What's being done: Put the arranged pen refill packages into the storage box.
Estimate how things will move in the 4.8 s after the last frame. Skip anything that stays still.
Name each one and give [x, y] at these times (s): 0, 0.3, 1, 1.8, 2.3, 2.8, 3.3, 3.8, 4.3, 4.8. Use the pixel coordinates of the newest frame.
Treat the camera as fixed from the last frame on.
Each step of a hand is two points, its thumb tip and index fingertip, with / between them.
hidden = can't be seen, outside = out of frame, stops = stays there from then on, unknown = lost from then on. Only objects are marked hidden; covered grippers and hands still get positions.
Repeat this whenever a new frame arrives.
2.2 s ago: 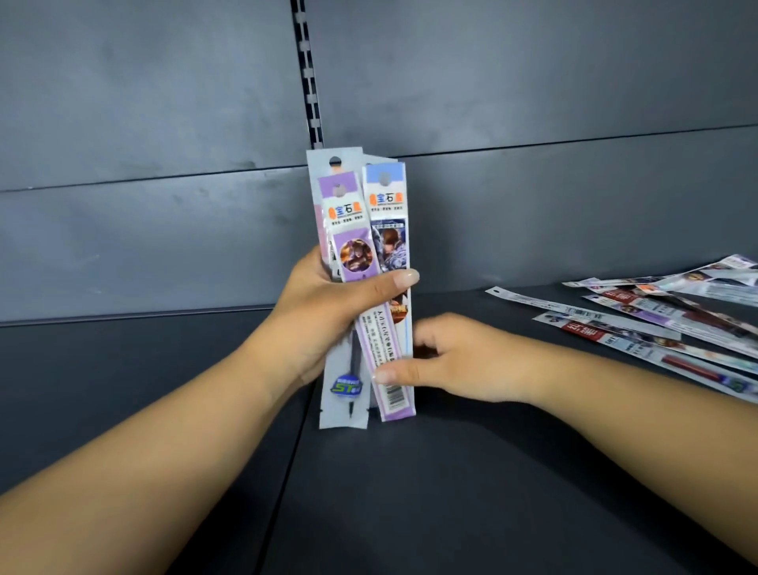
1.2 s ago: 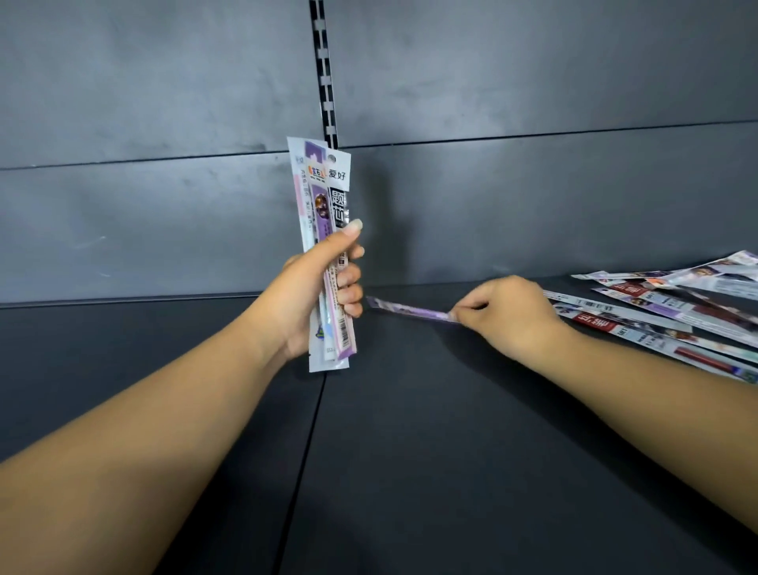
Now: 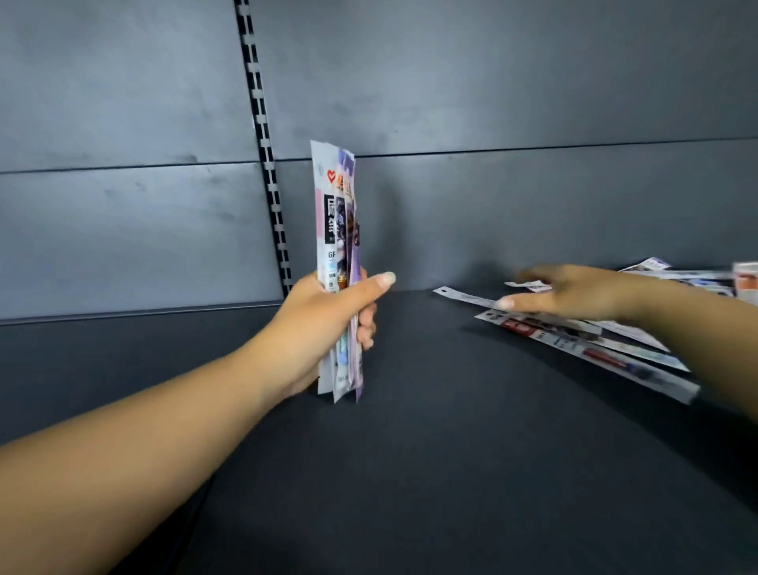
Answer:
thick bundle of pen refill packages: [339, 270] [463, 243] [487, 267] [492, 201] [484, 251] [518, 262] [489, 245] [493, 254] [580, 263] [529, 264]
red, white and blue refill packages: [580, 346] [595, 344] [643, 247] [623, 260] [601, 265] [612, 262] hidden hidden hidden hidden
left hand: [394, 275]/[367, 290] [516, 240]/[492, 260] [544, 253]/[526, 260] [572, 219]/[562, 192] [523, 224]/[524, 208] [563, 230]/[569, 240] [546, 255]/[523, 230] [535, 281]/[525, 271] [622, 300]/[609, 273] [575, 292]/[575, 290]
right hand: [491, 301]/[500, 284] [516, 334]/[533, 336] [584, 215]/[566, 240] [547, 311]/[541, 337] [519, 284]/[607, 301] [514, 318]/[591, 318] [579, 345]/[513, 364] [601, 292]/[544, 304] [553, 197]/[570, 168] [592, 308]/[584, 284]

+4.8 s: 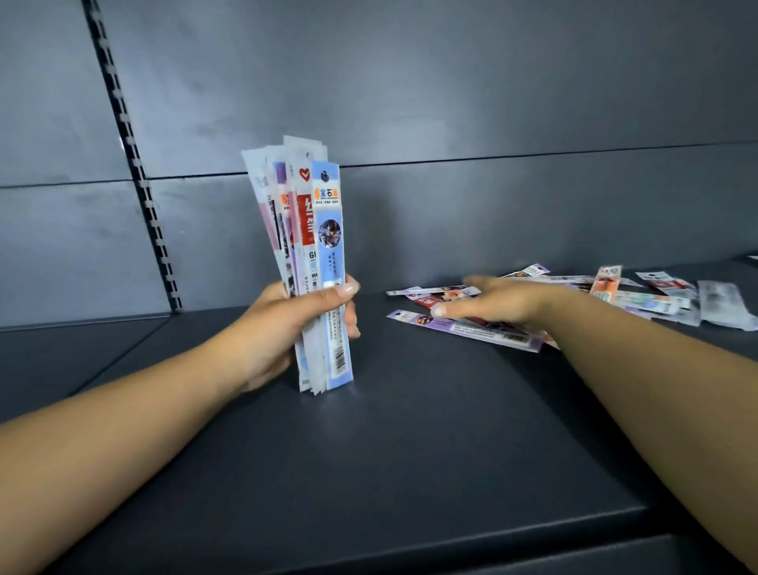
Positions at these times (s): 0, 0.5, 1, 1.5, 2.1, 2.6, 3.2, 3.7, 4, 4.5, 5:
thick bundle of pen refill packages: [308, 267] [293, 264] [289, 263] [286, 259] [313, 272] [339, 294] [350, 294] [336, 269] [332, 254] [301, 266] [294, 265]
purple, red and orange refill packages: [468, 327] [454, 329] [454, 327] [424, 229] [377, 282] [357, 310] hidden hidden hidden hidden hidden
left hand: [354, 292]/[360, 291] [340, 282]/[339, 284] [334, 279]/[331, 282] [337, 275]/[333, 275] [356, 280]/[391, 270] [355, 320]/[397, 293] [395, 323]/[401, 310] [391, 322]/[383, 289] [376, 308]/[379, 266] [345, 307]/[350, 302] [337, 297]/[342, 275]
right hand: [426, 310]/[447, 290] [420, 329]/[428, 306] [425, 330]/[438, 327] [390, 214]/[394, 201] [332, 191]/[336, 217] [319, 215]/[340, 200] [314, 235]/[309, 241] [341, 240]/[319, 236] [317, 236]/[308, 237] [352, 230]/[346, 242] [401, 315]/[401, 312]

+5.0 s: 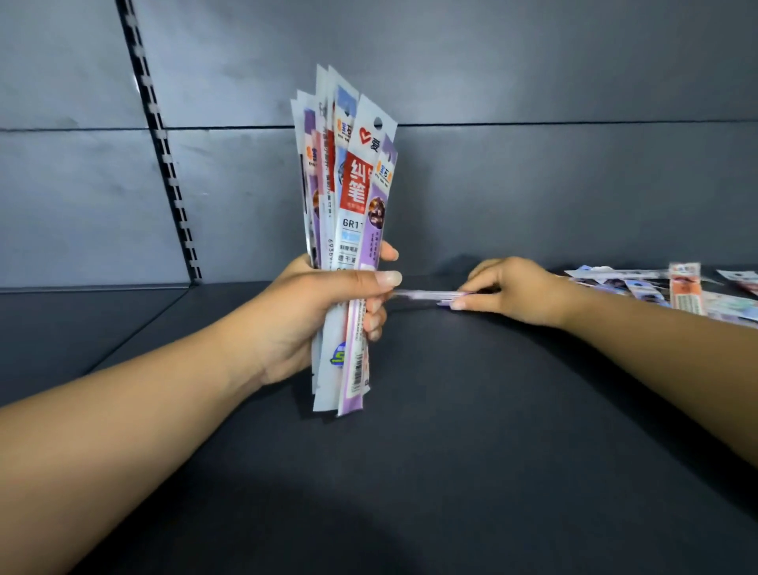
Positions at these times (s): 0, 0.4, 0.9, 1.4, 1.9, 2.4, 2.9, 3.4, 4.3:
thick bundle of pen refill packages: [345, 243] [332, 252] [358, 252] [331, 242] [295, 231] [244, 228] [260, 220] [319, 221] [401, 242]
pair of purple refill packages: [456, 298] [513, 176] [497, 171] [410, 192] [435, 196] [431, 133] [290, 200] hidden hidden
left hand: [396, 285]/[402, 259] [390, 275]/[379, 256] [429, 309]/[415, 293] [403, 279]/[399, 248] [364, 301]/[345, 262] [296, 207]/[293, 215] [317, 197]/[314, 187] [374, 306]/[386, 239] [462, 237]/[451, 238]
right hand: [449, 305]/[446, 300] [505, 138]/[481, 164] [511, 105]/[491, 104] [395, 186]/[373, 199] [474, 136]/[478, 149] [512, 134]/[523, 129] [315, 308]/[318, 235] [289, 360]/[281, 326] [507, 341]/[495, 338]

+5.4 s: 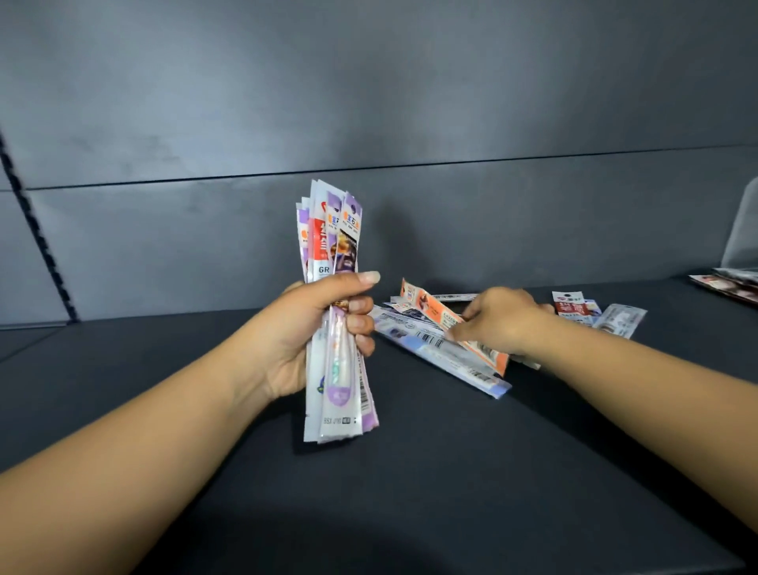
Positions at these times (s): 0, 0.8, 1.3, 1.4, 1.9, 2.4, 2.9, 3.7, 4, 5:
thick bundle of pen refill packages: [334, 314] [351, 276] [414, 283] [439, 286] [687, 281] [718, 283] [714, 287] [720, 310] [723, 312] [746, 286]
orange refill package: [454, 326] [331, 309] [388, 303] [420, 303] outside outside hidden hidden hidden hidden
left hand: [381, 281]/[354, 292] [401, 301]/[397, 266] [453, 351]/[444, 285] [470, 360]/[457, 299] outside outside outside outside/[748, 272] outside [714, 310]/[676, 343]
right hand: [439, 328]/[455, 329] [378, 244]/[385, 280] [351, 246]/[359, 244] [385, 233]/[391, 230] [711, 182]/[712, 208] outside outside outside outside [715, 314]/[697, 315]

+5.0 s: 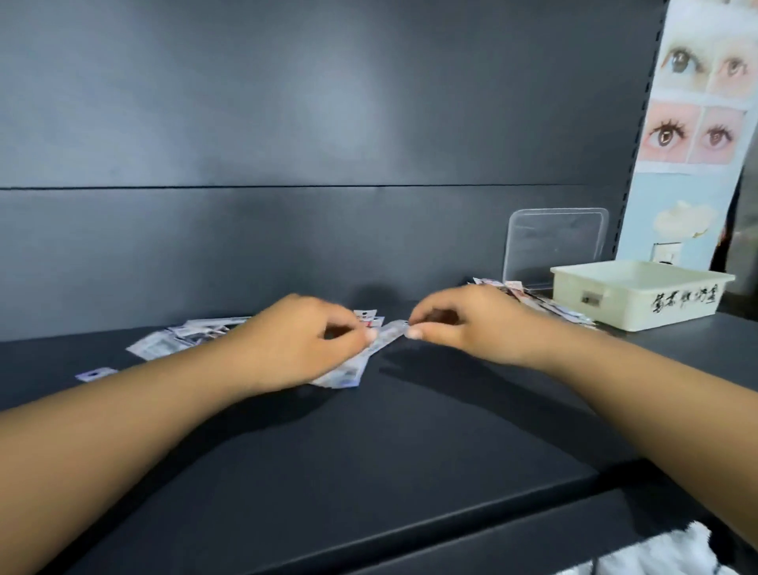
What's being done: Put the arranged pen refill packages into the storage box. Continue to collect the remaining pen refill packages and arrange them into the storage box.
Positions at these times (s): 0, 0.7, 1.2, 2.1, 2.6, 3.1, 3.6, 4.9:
bundle of blue, orange and red refill packages: [178, 341] [178, 341] [283, 360] [190, 314] [199, 290] [178, 290] [194, 286] [149, 300]
left hand: [382, 326]/[363, 356] [55, 395]/[79, 405] [16, 348]/[56, 385] [15, 279]/[38, 276] outside/[1, 263] [33, 281]/[80, 267] outside/[40, 267] [68, 348]/[71, 321]
right hand: [404, 329]/[406, 329] [111, 382]/[201, 341] [165, 361]/[189, 364] [74, 315]/[87, 311] [76, 304]/[70, 298] [53, 297]/[58, 297] [55, 301]/[62, 297] outside

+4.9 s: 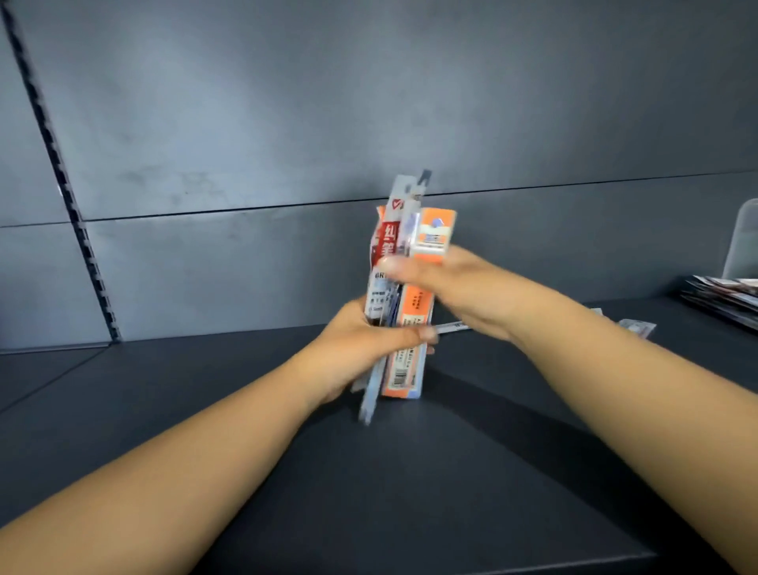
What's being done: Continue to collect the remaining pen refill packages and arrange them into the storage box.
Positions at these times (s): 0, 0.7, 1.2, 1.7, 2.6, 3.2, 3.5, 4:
bundle of blue, orange and red refill packages: [400, 296] [412, 312] [357, 292] [325, 260] [415, 312] [419, 318] [439, 320] [452, 302]
red and white refill package: [450, 327] [456, 327] [458, 327] [471, 350] [432, 312] [430, 320] [442, 319] [449, 304]
few white refill packages: [631, 327] [631, 327] [631, 327] [631, 327] [631, 327] [631, 327] [631, 327] [576, 292]
left hand: [436, 333]/[433, 311] [462, 356]/[455, 332] [401, 304]/[387, 309] [384, 281]/[349, 290] [450, 384]/[472, 334] [469, 344]/[465, 345] [494, 339]/[475, 337] [496, 298]/[483, 308]
right hand: [362, 267]/[364, 267] [379, 293]/[383, 267] [463, 333]/[472, 314] [441, 337]/[456, 345] [396, 223]/[411, 199] [488, 275]/[488, 292] [594, 332]/[609, 360] [522, 319]/[527, 326]

